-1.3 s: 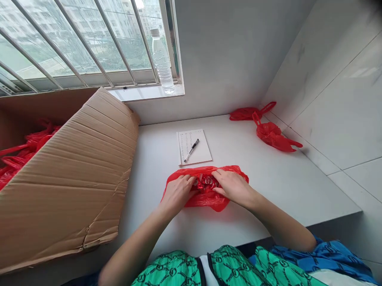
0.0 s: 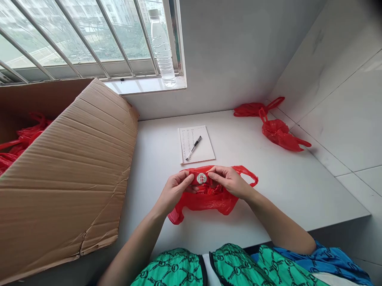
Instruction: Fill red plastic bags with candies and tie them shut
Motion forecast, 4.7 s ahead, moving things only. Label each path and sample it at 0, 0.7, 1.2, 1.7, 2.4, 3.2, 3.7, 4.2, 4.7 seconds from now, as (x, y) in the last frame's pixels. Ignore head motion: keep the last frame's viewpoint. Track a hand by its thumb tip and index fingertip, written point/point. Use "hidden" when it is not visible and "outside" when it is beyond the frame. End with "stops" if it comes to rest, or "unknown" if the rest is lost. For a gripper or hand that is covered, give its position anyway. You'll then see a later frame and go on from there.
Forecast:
red candy with round white label: (202, 178) (203, 179) (202, 185) (203, 185) (203, 184) (203, 180) (203, 181) (200, 186) hidden
left hand: (195, 176)/(197, 182) (194, 175)/(194, 185) (201, 182)/(200, 187) (200, 184)/(199, 188) (200, 183)/(198, 187) (203, 185)/(201, 192) (202, 185)/(201, 191) (202, 188)/(202, 184) (208, 199)/(217, 187)
right hand: (209, 174)/(208, 182) (211, 173)/(211, 182) (209, 177)/(211, 185) (209, 177)/(210, 183) (208, 179)/(208, 183) (212, 172)/(212, 182) (211, 177)/(222, 187) (225, 187)/(219, 186) (219, 179)/(218, 180)

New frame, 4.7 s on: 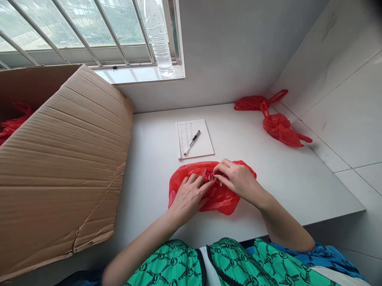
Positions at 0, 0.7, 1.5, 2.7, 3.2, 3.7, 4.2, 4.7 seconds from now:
red plastic bag of candies: (208, 188) (209, 191) (209, 191) (209, 191) (212, 184) (212, 186) (213, 186) (205, 208)
red and gold wrapped candy: hidden (197, 178) (199, 178) (205, 185) (205, 183) (205, 183) (205, 183) hidden
left hand: (206, 194)/(215, 183) (198, 177)/(195, 167) (200, 179)/(201, 167) (196, 179)/(198, 167) (202, 190)/(205, 176) (184, 200)/(184, 177) (166, 203)/(171, 198) (91, 126)/(75, 106)
right hand: (217, 175)/(216, 176) (218, 168)/(215, 170) (216, 170)/(209, 171) (210, 174)/(213, 186) (233, 184)/(225, 173) (258, 168)/(256, 161) (264, 172)/(269, 168) (285, 94)/(258, 99)

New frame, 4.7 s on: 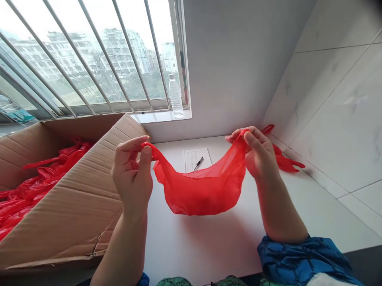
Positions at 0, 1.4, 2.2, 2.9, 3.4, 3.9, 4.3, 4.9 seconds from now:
red plastic bag of candies: (202, 191) (195, 181) (191, 188) (196, 194) stops
left hand: (150, 148)/(145, 139) (195, 155)/(200, 150) (181, 157)/(182, 154) (198, 190)/(198, 178) (194, 195)/(195, 178) stops
right hand: (247, 132)/(236, 134) (206, 165)/(202, 169) (215, 208)/(217, 210) (196, 203)/(193, 174) (194, 199)/(195, 176) (194, 199)/(195, 178) stops

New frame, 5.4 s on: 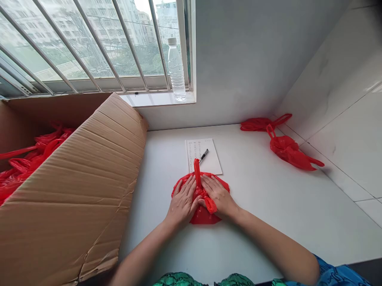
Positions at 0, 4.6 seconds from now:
red plastic bag of candies: (289, 152) (203, 189)
left hand: (200, 197)/(199, 179) (194, 186)/(194, 181)
right hand: (200, 199)/(199, 179) (218, 189)/(215, 170)

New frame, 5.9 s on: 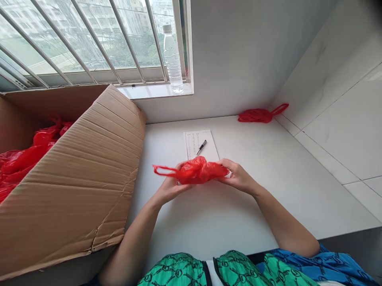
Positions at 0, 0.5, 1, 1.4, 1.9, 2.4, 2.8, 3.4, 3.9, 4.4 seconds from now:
red plastic bag of candies: (199, 171) (198, 183) (200, 180) (200, 175) (206, 180) (207, 178) (212, 180) (207, 186) (211, 187) (206, 183)
left hand: (196, 184)/(194, 163) (187, 178)/(194, 174) (201, 189)/(203, 183) (182, 170)/(185, 171) (205, 191)/(208, 182) (196, 181)/(195, 161) (192, 187)/(191, 196) (191, 195)/(202, 170) (186, 193)/(190, 168) (177, 186)/(191, 167)
right hand: (215, 178)/(212, 168) (207, 189)/(211, 183) (210, 183)/(209, 185) (227, 174)/(226, 179) (215, 186)/(212, 185) (229, 165)/(233, 167) (248, 153)/(246, 158) (212, 188)/(217, 181) (234, 179)/(231, 168) (223, 182)/(219, 178)

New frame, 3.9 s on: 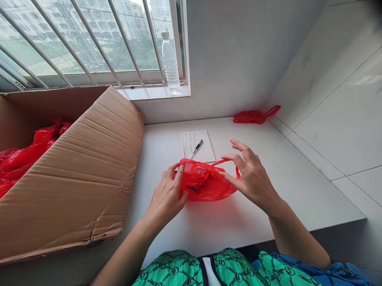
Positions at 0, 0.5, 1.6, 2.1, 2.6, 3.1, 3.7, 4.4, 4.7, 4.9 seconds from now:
red plastic bag of candies: (205, 181) (201, 179) (193, 182) (193, 181) (194, 181) (192, 181) (192, 181) (189, 182) stops
left hand: (181, 189)/(186, 165) (173, 182)/(187, 164) (196, 172)/(198, 168) (190, 184)/(190, 184) (193, 181)/(192, 186) (194, 173)/(196, 171) (193, 170)/(197, 169) (178, 184)/(182, 177) (181, 181)/(180, 176) (182, 173)/(186, 172)
right hand: (226, 173)/(223, 163) (217, 179)/(214, 175) (206, 167)/(201, 168) (213, 170)/(208, 172) (205, 178)/(199, 174) (203, 175)/(200, 171) (202, 175)/(200, 168) (196, 188)/(198, 185) (198, 197)/(198, 181) (197, 185)/(198, 176)

